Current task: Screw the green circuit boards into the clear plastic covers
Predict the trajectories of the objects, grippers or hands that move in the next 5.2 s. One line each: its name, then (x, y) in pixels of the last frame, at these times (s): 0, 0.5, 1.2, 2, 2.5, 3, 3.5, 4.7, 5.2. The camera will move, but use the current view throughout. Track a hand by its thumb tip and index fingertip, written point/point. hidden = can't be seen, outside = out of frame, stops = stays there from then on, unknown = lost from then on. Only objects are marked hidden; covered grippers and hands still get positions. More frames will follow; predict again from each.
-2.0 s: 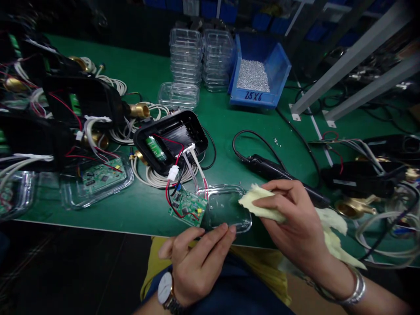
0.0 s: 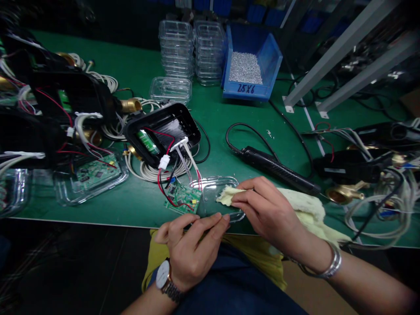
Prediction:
pale yellow-green cloth: (292, 207) (276, 213) (291, 207) (296, 209) (292, 205) (287, 232) (276, 223) (292, 224) (218, 155)
left hand: (219, 222)/(229, 220) (218, 222)/(228, 220) (217, 222)/(226, 221) (217, 221)/(229, 220) (217, 221)/(229, 220) (217, 220)/(230, 219) (218, 220)/(230, 220) (291, 273)/(271, 233) unknown
right hand: (238, 202)/(234, 203) (245, 201)/(243, 193) (247, 211)/(231, 214) (254, 204)/(239, 207) (242, 208)/(228, 202) (247, 207)/(236, 215) (247, 180)/(242, 193) (391, 180)/(406, 179) unknown

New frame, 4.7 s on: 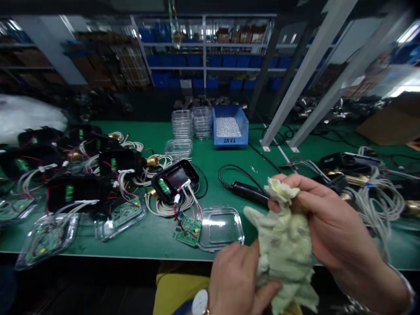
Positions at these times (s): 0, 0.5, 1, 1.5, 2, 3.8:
pale yellow-green cloth: (283, 248) (214, 191) (182, 164) (153, 140) stops
clear plastic cover: (220, 228) (220, 228) (220, 228) (221, 229) (217, 230) (207, 228)
green circuit board: (188, 231) (188, 231) (188, 231) (190, 233) (197, 234) (205, 232)
black electric screwdriver: (256, 195) (256, 195) (256, 195) (256, 195) (256, 195) (295, 191)
left hand: (281, 291)/(261, 254) (208, 192)/(208, 179) unknown

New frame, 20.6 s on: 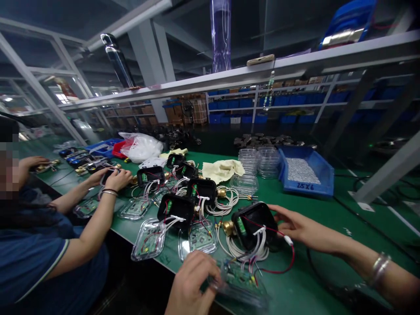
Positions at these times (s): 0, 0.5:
clear plastic cover: (241, 285) (195, 263)
green circuit board: (240, 280) (196, 264)
black housing with brass fitting and cables: (254, 225) (232, 228)
left hand: (214, 274)/(219, 284) (180, 247)/(184, 250)
right hand: (275, 231)/(264, 206) (250, 238)/(243, 209)

